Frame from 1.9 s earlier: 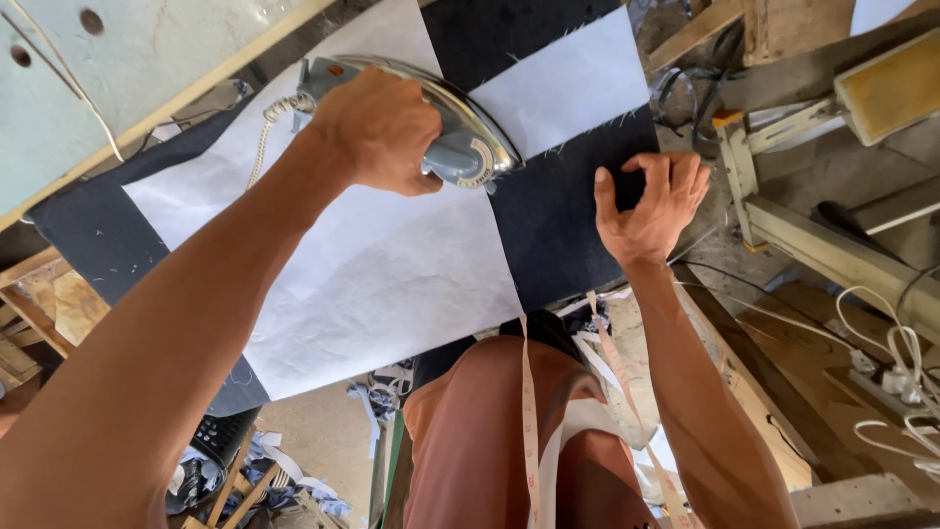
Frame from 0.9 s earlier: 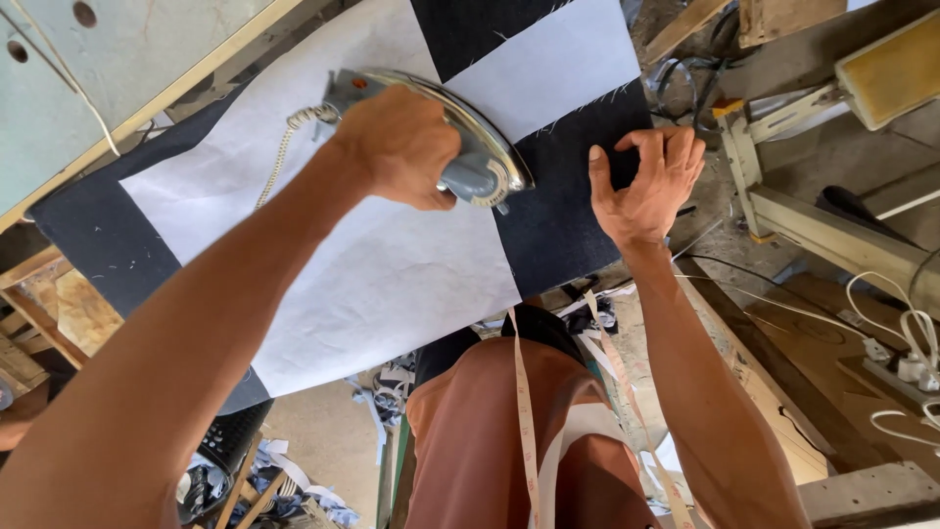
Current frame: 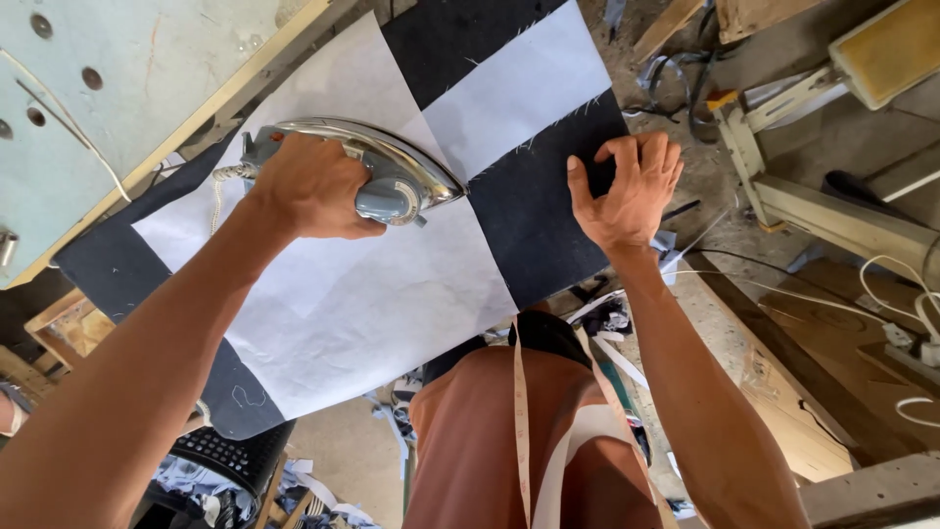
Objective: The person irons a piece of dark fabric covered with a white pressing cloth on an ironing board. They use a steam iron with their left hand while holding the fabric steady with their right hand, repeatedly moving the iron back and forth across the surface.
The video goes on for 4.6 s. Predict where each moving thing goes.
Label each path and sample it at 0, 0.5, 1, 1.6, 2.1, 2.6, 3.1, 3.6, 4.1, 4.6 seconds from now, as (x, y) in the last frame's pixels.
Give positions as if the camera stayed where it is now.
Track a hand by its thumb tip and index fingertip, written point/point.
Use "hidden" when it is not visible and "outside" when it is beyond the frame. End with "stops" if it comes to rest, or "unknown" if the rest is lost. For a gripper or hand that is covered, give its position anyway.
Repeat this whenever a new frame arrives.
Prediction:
blue and chrome steam iron: (352, 173) (366, 164) (361, 220) (365, 158) (360, 173) (334, 224) (351, 164) (374, 173) (393, 188) (393, 144)
left hand: (381, 224)/(338, 206) (415, 200)/(356, 184) (403, 248)/(358, 250) (410, 175)/(361, 179) (398, 196)/(354, 194) (368, 247)/(330, 256) (394, 182)/(355, 191) (427, 183)/(382, 181) (430, 235)/(397, 221) (421, 207)/(389, 184)

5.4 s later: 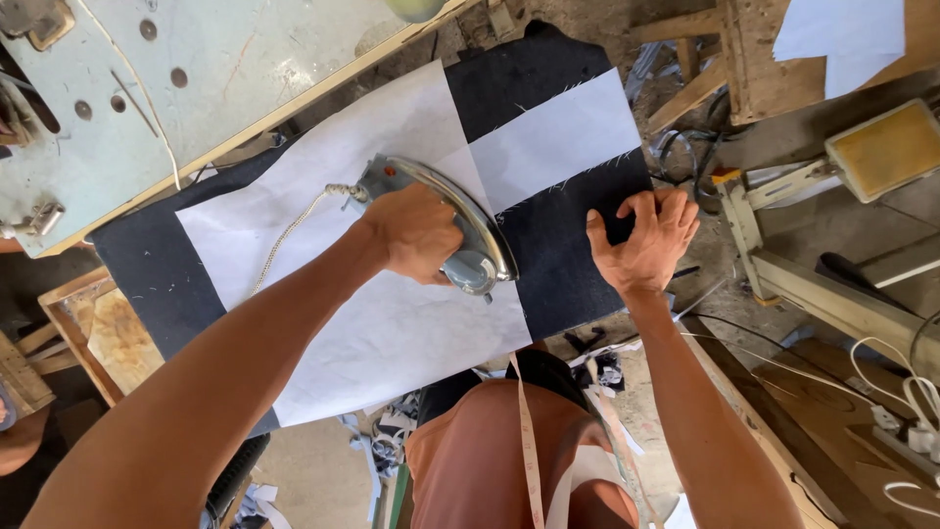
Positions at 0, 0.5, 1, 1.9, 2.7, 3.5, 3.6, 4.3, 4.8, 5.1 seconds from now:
blue and chrome steam iron: (438, 223) (447, 173) (395, 208) (289, 298) (360, 217) (417, 197) (425, 215) (444, 176) (455, 193) (460, 212)
left hand: (449, 283)/(427, 254) (462, 236)/(433, 208) (430, 247)/(399, 225) (319, 311)/(279, 326) (395, 237)/(362, 238) (460, 222)/(418, 215) (469, 240)/(430, 231) (475, 217)/(434, 205) (476, 246)/(446, 221) (463, 274)/(447, 246)
right hand: (595, 214)/(626, 221) (596, 210)/(626, 221) (588, 209)/(604, 207) (398, 231)/(402, 165) (578, 217)/(621, 179) (581, 211)/(624, 181) (581, 212)/(624, 180) (583, 209)/(631, 177) stops

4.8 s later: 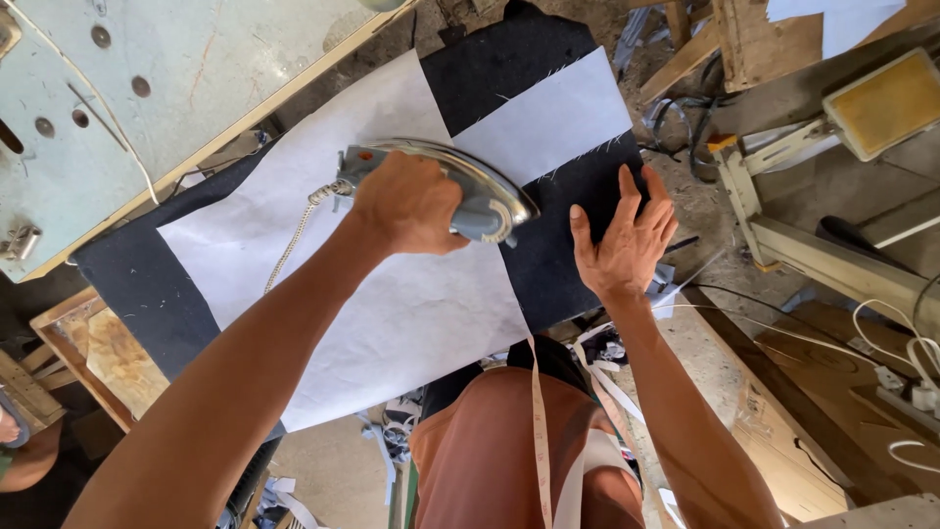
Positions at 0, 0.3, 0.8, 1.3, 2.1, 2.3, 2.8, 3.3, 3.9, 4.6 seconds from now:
blue and chrome steam iron: (439, 191) (446, 210) (423, 179) (450, 242) (438, 183) (409, 201) (319, 264) (290, 293) (354, 238) (395, 205)
left hand: (465, 245)/(432, 221) (453, 274)/(436, 246) (415, 247)/(391, 220) (447, 311)/(431, 279) (448, 247)/(420, 210) (438, 247)/(398, 227) (348, 292)/(307, 294) (321, 314)/(285, 321) (389, 257)/(365, 264) (423, 238)/(404, 223)
right hand: (573, 206)/(621, 170) (573, 204)/(622, 168) (578, 205)/(625, 169) (577, 206)/(627, 169) (575, 206)/(622, 170) (576, 210)/(618, 174) (443, 216)/(436, 170) (407, 231)/(419, 162) (605, 170)/(649, 141) (592, 164)/(637, 158)

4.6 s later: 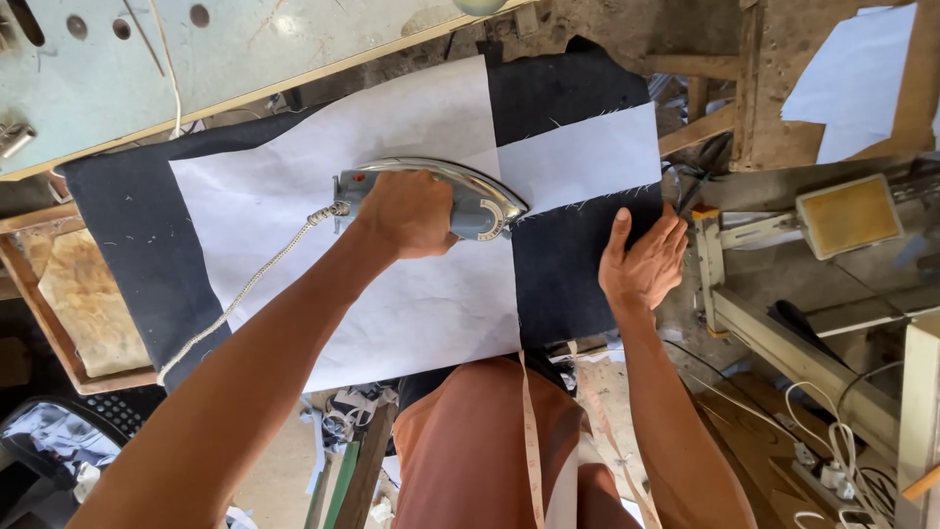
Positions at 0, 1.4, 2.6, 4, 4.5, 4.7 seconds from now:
blue and chrome steam iron: (432, 200) (447, 209) (462, 196) (469, 162) (430, 204) (390, 221)
left hand: (451, 237)/(435, 219) (486, 252)/(454, 224) (498, 242)/(465, 217) (510, 190)/(466, 175) (462, 247)/(432, 224) (416, 266)/(384, 247)

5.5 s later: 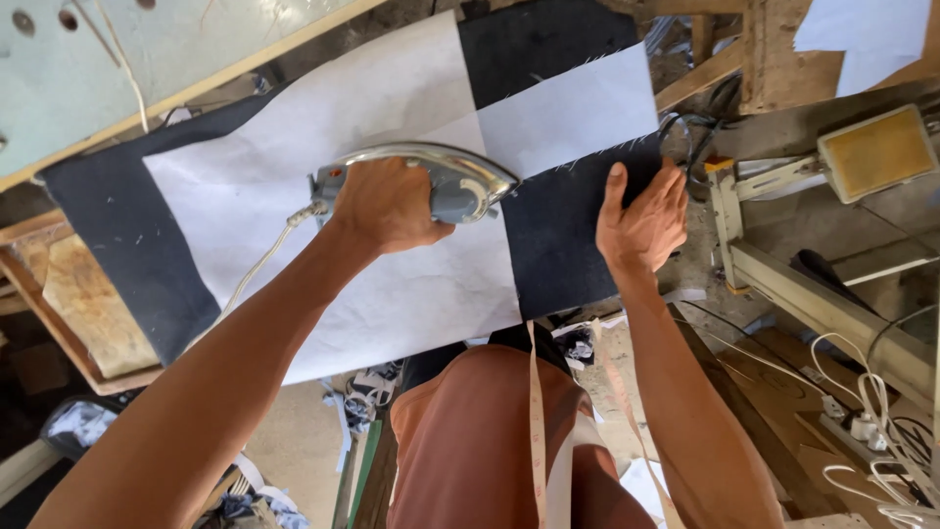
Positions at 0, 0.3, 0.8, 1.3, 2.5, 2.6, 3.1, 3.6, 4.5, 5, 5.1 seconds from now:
blue and chrome steam iron: (417, 185) (383, 197) (411, 188) (469, 172) (394, 180) (416, 170) (449, 161) (455, 151) (436, 193) (452, 210) (438, 200)
left hand: (455, 223)/(415, 208) (423, 234)/(379, 221) (449, 229)/(409, 216) (511, 208)/(475, 190) (427, 207)/(388, 212) (455, 192)/(415, 196) (495, 194)/(470, 177) (506, 175)/(473, 161) (472, 522)/outside unknown
right hand: (615, 165)/(658, 170) (617, 161)/(658, 172) (615, 159)/(655, 166) (612, 166)/(655, 172) (613, 164)/(655, 166) (614, 163)/(657, 163) (610, 165)/(656, 167) (615, 166)/(653, 169) (558, 189)/(575, 154) (403, 232)/(433, 208) (405, 228)/(429, 194)

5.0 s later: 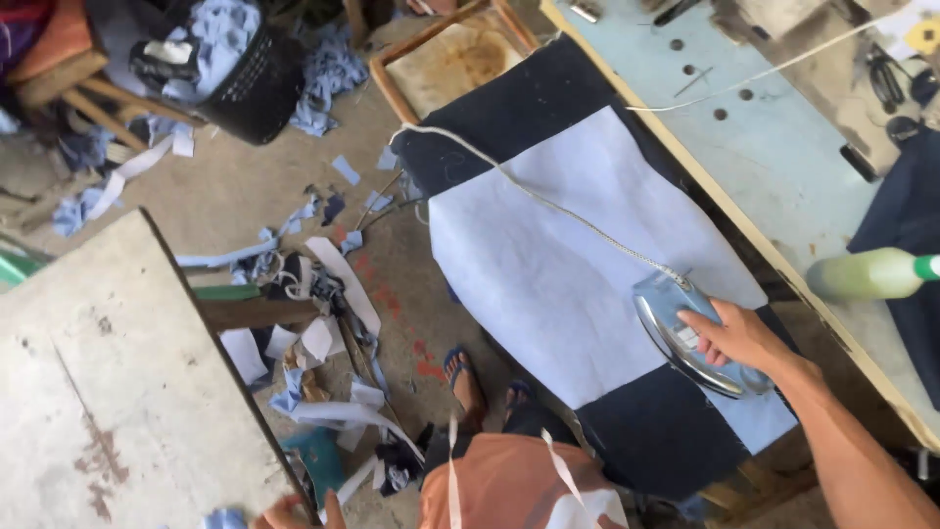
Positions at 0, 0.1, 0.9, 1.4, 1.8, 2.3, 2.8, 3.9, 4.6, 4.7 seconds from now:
blue and chrome steam iron: (696, 335) (690, 323) (679, 316) (683, 328) (697, 351) (689, 328) (685, 318) (664, 281) (674, 306) (675, 310)
right hand: (678, 308)/(692, 322) (676, 307)/(688, 315) (671, 294)/(696, 314) (672, 291)/(700, 313) (683, 314)/(706, 343) (681, 295)/(706, 326) (675, 278)/(692, 313) (663, 241)/(673, 275) (676, 268)/(681, 300) (678, 274)/(686, 306)

